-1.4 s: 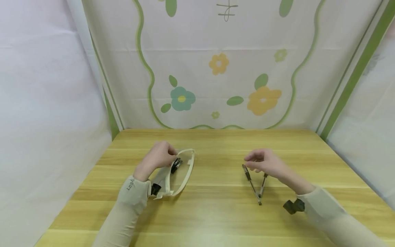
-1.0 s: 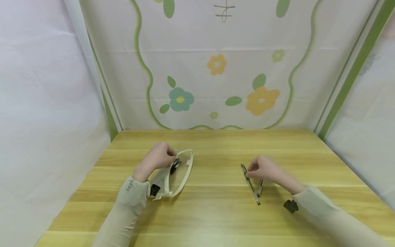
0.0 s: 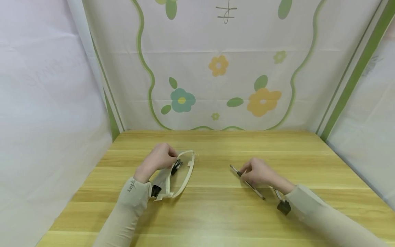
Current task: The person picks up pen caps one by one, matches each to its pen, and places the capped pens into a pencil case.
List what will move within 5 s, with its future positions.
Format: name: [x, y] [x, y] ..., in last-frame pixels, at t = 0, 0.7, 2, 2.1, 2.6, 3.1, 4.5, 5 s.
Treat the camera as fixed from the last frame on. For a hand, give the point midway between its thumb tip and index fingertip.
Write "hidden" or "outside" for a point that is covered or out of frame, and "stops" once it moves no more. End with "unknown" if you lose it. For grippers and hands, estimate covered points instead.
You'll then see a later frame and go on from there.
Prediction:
black gel pen with clear barrel: [248, 183] [241, 180] [232, 182] [229, 183] [213, 183] [198, 182] [178, 172] hidden
right hand: [242, 178] [236, 174] [228, 175] [225, 176] [209, 177] [196, 176] [187, 172] [229, 166]

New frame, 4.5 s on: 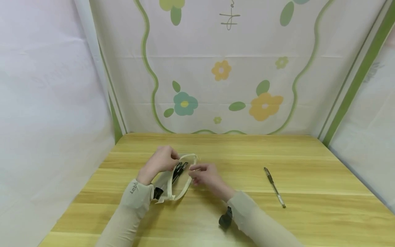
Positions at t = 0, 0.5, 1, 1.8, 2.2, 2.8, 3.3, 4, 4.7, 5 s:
black gel pen with clear barrel: [275, 187] [275, 187] [275, 187] [282, 187] [282, 188] [280, 190] [281, 190] [280, 191] [275, 184] [265, 179]
right hand: [189, 174] [231, 169] [272, 172] [273, 181] [273, 182] [270, 184] [270, 186] [270, 188] [267, 179] [257, 173]

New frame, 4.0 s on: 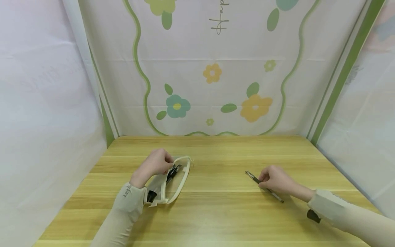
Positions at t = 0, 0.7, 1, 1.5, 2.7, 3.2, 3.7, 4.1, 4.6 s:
black gel pen with clear barrel: [264, 187] [260, 180] [250, 175] [228, 169] [191, 177] [182, 175] [177, 176] [173, 176] [171, 177]
right hand: [261, 187] [257, 178] [248, 173] [230, 166] [192, 176] [183, 174] [178, 175] [176, 176] [175, 175]

